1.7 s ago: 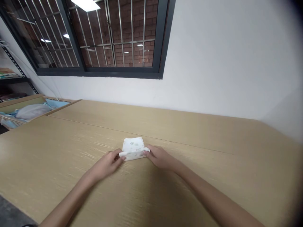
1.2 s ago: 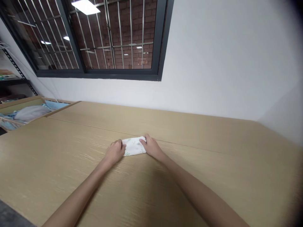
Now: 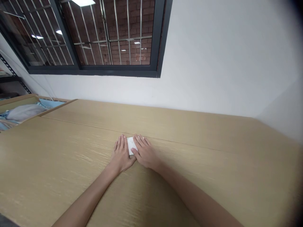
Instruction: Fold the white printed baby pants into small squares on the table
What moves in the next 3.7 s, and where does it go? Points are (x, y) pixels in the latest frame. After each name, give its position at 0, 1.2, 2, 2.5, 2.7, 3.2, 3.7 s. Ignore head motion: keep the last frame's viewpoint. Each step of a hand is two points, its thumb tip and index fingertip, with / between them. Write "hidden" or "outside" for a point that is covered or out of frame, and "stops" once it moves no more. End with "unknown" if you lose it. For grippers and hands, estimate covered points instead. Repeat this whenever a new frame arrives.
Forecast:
white printed baby pants: (132, 146) (135, 141) (143, 151) (143, 148) (143, 148) (143, 148) (143, 151)
left hand: (133, 152)/(126, 137) (127, 144)/(127, 143) (134, 157)/(133, 153) (150, 183)/(151, 168) (150, 182)/(152, 164) (147, 175)/(151, 159) (132, 153)/(130, 154)
right hand: (132, 148)/(133, 137) (140, 140)/(140, 133) (144, 134)/(145, 132) (129, 163)/(123, 159) (135, 154)/(130, 149) (140, 147)/(134, 139) (146, 144)/(140, 136)

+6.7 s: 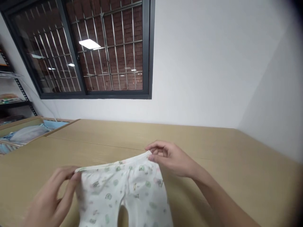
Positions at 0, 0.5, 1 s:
white printed baby pants: (124, 192) (137, 180) (136, 170)
right hand: (148, 155)/(145, 152) (153, 148)/(150, 149) (152, 144)/(151, 145)

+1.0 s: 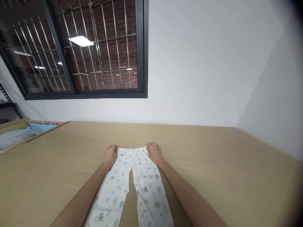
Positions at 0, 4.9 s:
white printed baby pants: (131, 178) (117, 200)
left hand: (120, 149)/(118, 148) outside
right hand: (148, 148)/(147, 149) outside

